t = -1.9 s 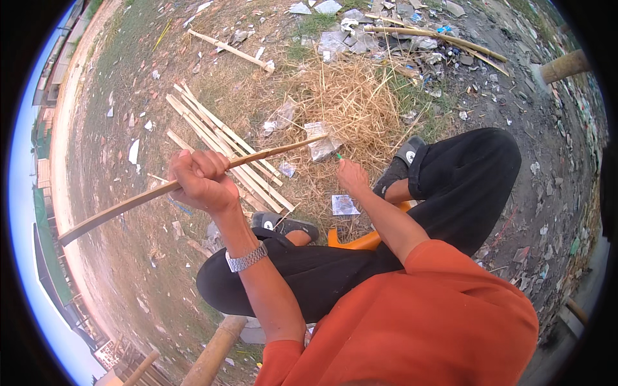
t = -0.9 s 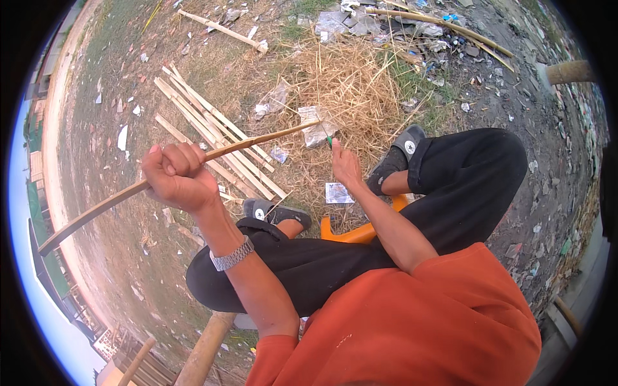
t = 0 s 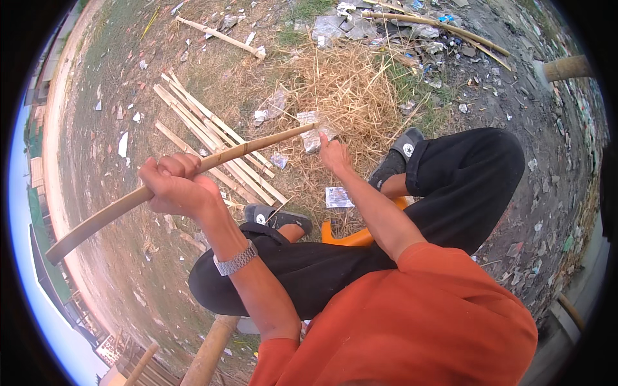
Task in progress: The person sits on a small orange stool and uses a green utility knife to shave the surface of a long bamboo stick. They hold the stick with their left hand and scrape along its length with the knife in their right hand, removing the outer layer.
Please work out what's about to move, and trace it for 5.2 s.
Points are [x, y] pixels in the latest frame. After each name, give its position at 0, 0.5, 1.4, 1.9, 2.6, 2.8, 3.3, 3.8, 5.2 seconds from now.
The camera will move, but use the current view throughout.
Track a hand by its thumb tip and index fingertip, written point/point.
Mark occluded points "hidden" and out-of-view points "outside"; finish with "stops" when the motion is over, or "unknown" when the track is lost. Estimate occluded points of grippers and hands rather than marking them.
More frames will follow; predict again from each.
long bamboo strip: [209, 162] [207, 165] [207, 166] [210, 165] [205, 171] [203, 169] [197, 173] [205, 171] [209, 172]
green utility knife: [323, 138] [322, 142] [317, 139] [324, 131] [336, 140] [328, 133] [277, 146] [276, 151] [301, 140]
left hand: [148, 157]/[162, 186] [147, 159]/[160, 188] [151, 161]/[163, 190] [154, 158]/[165, 187] [149, 163]/[164, 191] [150, 164]/[164, 191] [137, 172]/[166, 185] [146, 171]/[168, 188] [148, 171]/[165, 200]
right hand: [322, 132]/[328, 152] [323, 138]/[332, 155] [317, 139]/[327, 157] [324, 130]/[332, 149] [335, 138]/[344, 151] [327, 134]/[337, 147] [284, 148]/[302, 177] [281, 151]/[301, 177] [304, 141]/[316, 161]

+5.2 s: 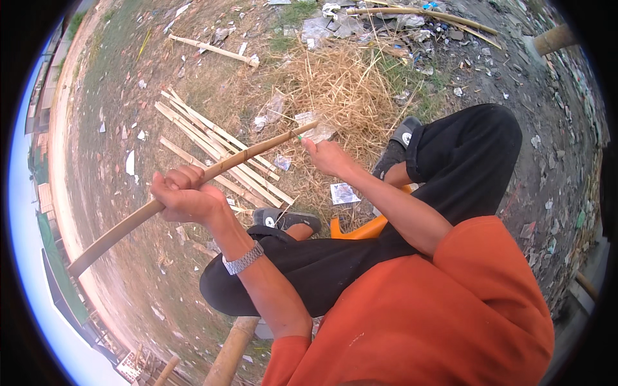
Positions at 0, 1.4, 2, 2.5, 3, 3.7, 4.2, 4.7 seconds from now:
green utility knife: [302, 139] [286, 143] [314, 136] [318, 136] [333, 134] [297, 158] [290, 146] [294, 148]
left hand: [154, 173]/[172, 200] [151, 175]/[169, 195] [155, 174]/[171, 197] [156, 171]/[170, 196] [144, 172]/[167, 188] [144, 168]/[175, 183] [149, 164]/[176, 191] [159, 159]/[178, 186]
right hand: [305, 139]/[319, 158] [291, 141]/[308, 165] [312, 138]/[326, 152] [319, 137]/[330, 149] [327, 135]/[336, 148] [299, 146]/[314, 170] [293, 148]/[310, 163] [299, 152]/[312, 163]

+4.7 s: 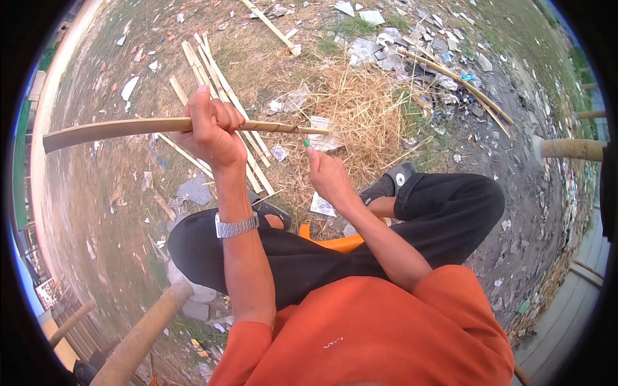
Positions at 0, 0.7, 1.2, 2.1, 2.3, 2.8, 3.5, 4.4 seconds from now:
long bamboo strip: [249, 125] [250, 124] [250, 124] [236, 120] [240, 120] [246, 126] stops
green utility knife: [307, 144] [317, 144] [321, 147] [341, 142] [331, 145] [315, 150] [307, 145] [322, 143]
left hand: [200, 88]/[205, 125] [199, 89]/[204, 121] [200, 88]/[201, 127] [187, 91]/[190, 124] [190, 87]/[194, 119] [195, 93]/[200, 127] [194, 97]/[197, 134] [196, 94]/[199, 130]
right hand: [312, 149]/[315, 164] [320, 146]/[323, 161] [323, 148]/[324, 163] [339, 147]/[345, 155] [331, 152]/[340, 154] [319, 157]/[317, 164] [313, 151]/[319, 163] [326, 150]/[328, 163]

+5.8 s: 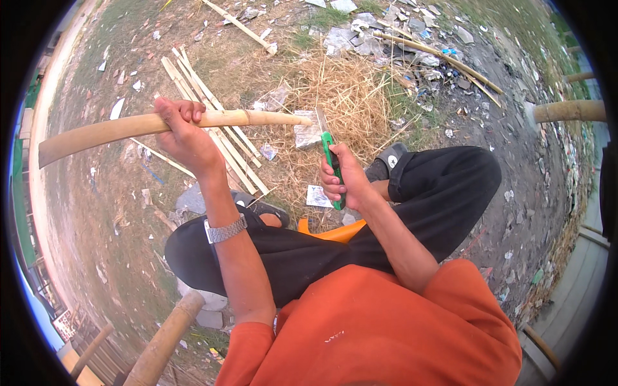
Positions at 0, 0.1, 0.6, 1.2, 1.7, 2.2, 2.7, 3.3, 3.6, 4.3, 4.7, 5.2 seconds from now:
long bamboo strip: [211, 119] [213, 119] [212, 119] [218, 115] [223, 121] [234, 104] [234, 113] [241, 114] [237, 115] [243, 117] [225, 127] [222, 133]
green utility knife: [329, 150] [329, 152] [320, 153] [311, 143] [292, 138] [302, 138] [303, 137] [314, 132] [309, 130] [309, 126] [331, 139] [320, 144]
left hand: [160, 102]/[177, 113] [160, 101]/[177, 113] [159, 102]/[178, 115] [154, 108]/[183, 109] [153, 120]/[182, 123] [220, 89]/[198, 92] [225, 88]/[210, 100] [233, 87]/[219, 102] [227, 87]/[216, 103] [230, 87]/[220, 104] [201, 91]/[194, 109] [188, 100]/[184, 115]
right hand: [337, 140]/[328, 170] [346, 135]/[318, 160] [355, 133]/[300, 144] [318, 158]/[306, 159] [298, 152]/[308, 157] [307, 153]/[314, 158] [308, 151]/[315, 152] [319, 145]/[325, 146] [313, 142]/[320, 144] [317, 143]/[319, 142] [331, 146]/[337, 150] [323, 155]/[328, 160]

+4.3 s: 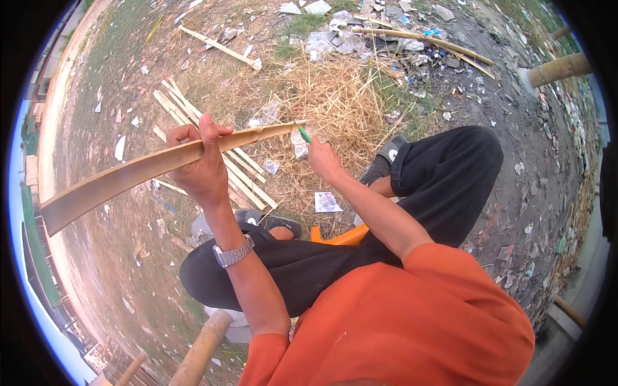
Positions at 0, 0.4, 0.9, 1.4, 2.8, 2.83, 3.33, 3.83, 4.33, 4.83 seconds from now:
long bamboo strip: [226, 143] [210, 156] [208, 162] [210, 162] [205, 179] [205, 173] [216, 161] [215, 165] [217, 167] [210, 167]
green utility knife: [304, 134] [329, 143] [316, 151] [316, 153] [303, 152] [301, 151] [303, 160] [308, 165] [307, 160] [310, 155]
left hand: [208, 117]/[202, 135] [181, 128]/[179, 145] [171, 138]/[172, 152] [172, 139]/[179, 151] [148, 175]/[152, 161] [144, 178]/[153, 159] [137, 197]/[180, 170] [131, 200]/[174, 179] [133, 206]/[175, 183] [127, 202]/[170, 185]
right hand: [315, 150]/[317, 149] [330, 150]/[337, 153] [321, 161]/[327, 165] [324, 164]/[327, 161] [313, 160]/[319, 167] [312, 161]/[318, 168] [313, 171]/[321, 174] [314, 177]/[322, 177] [319, 172]/[327, 174] [315, 165]/[323, 169]

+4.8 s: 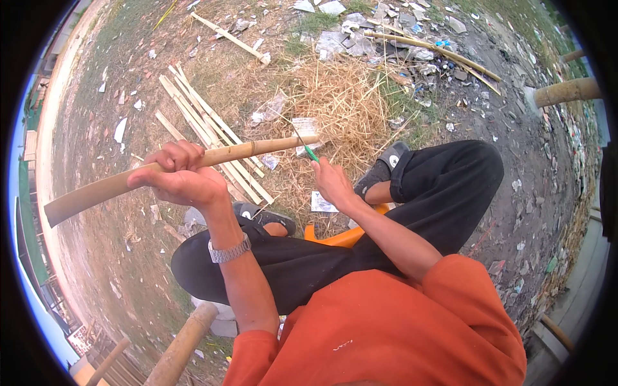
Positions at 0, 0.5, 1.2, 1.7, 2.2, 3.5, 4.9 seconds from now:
green utility knife: [311, 153] [317, 153] [332, 160] [332, 150] [304, 160] [306, 158] [326, 150]
right hand: [315, 164]/[322, 169] [320, 162]/[326, 167] [332, 163]/[339, 168] [334, 154]/[339, 164] [315, 168]/[321, 184] [313, 164]/[318, 179] [331, 155]/[337, 170]

